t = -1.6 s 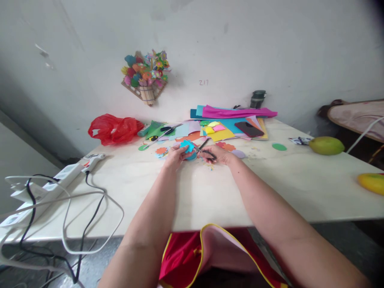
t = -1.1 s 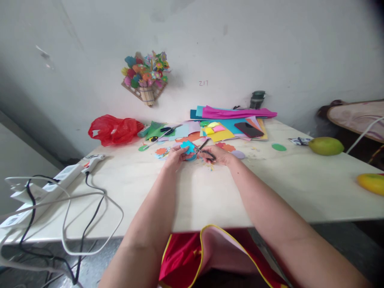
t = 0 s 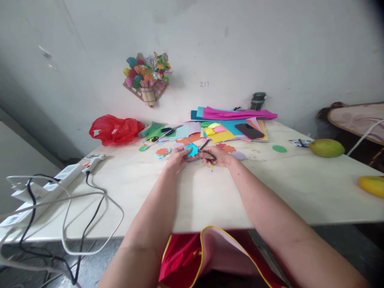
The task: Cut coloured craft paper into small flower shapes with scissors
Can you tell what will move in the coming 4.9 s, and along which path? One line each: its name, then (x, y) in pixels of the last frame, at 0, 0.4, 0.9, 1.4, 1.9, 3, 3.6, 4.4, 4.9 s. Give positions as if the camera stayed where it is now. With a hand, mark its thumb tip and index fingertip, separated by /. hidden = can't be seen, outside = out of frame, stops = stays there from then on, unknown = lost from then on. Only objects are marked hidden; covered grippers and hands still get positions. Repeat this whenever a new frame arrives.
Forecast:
black-handled scissors: (201, 150) (201, 150) (201, 151) (200, 151) (200, 152) (204, 143) (202, 148) (201, 149) (203, 143)
left hand: (194, 149)/(191, 150) (194, 149)/(191, 153) (194, 149)/(192, 153) (193, 149)/(190, 152) (186, 145)/(181, 149) (196, 153)/(193, 155) (191, 146)/(189, 146) (191, 147)/(189, 148) (196, 154)/(194, 155)
right hand: (198, 156)/(201, 158) (196, 156)/(200, 158) (195, 156)/(200, 158) (196, 157)/(200, 158) (199, 161)/(207, 163) (199, 152)/(201, 145) (197, 154)/(201, 155) (197, 155)/(202, 158) (198, 152)/(200, 145)

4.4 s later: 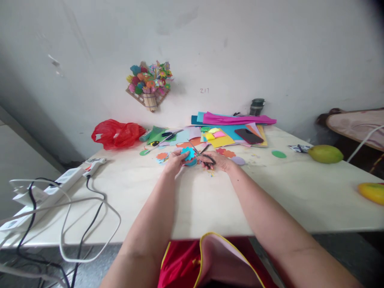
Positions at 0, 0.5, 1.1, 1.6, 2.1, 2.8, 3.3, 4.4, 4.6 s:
left hand: (191, 152)/(189, 153) (196, 159)/(194, 160) (193, 153)/(191, 152) (190, 151)/(189, 151) stops
right hand: (197, 160)/(202, 163) (198, 157)/(200, 150) (197, 155)/(201, 153) (196, 160)/(201, 163) stops

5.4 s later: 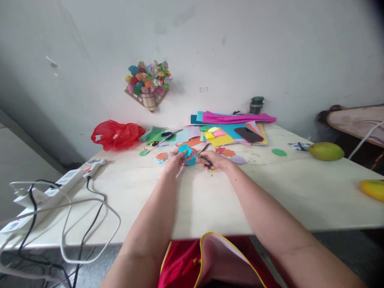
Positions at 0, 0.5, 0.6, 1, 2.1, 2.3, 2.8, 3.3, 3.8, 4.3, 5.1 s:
blue paper flower: (185, 150) (185, 151) (185, 150) (185, 149) (192, 151) (193, 152) (190, 151) (186, 150) stops
black-handled scissors: (200, 154) (200, 155) (200, 154) (201, 151) (204, 145) (205, 145) (202, 146) (201, 153) stops
right hand: (196, 161)/(199, 161) (194, 162)/(199, 162) (194, 163)/(199, 162) (195, 159)/(199, 157) (198, 152)/(201, 147) (199, 152)/(202, 147) (197, 155)/(198, 149) (193, 157)/(197, 159) stops

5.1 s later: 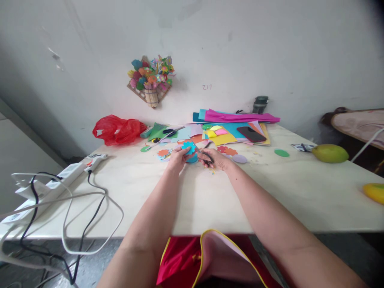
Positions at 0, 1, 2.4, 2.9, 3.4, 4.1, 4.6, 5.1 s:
right hand: (195, 154)/(201, 159) (196, 154)/(201, 159) (199, 154)/(202, 148) (197, 153)/(200, 157) stops

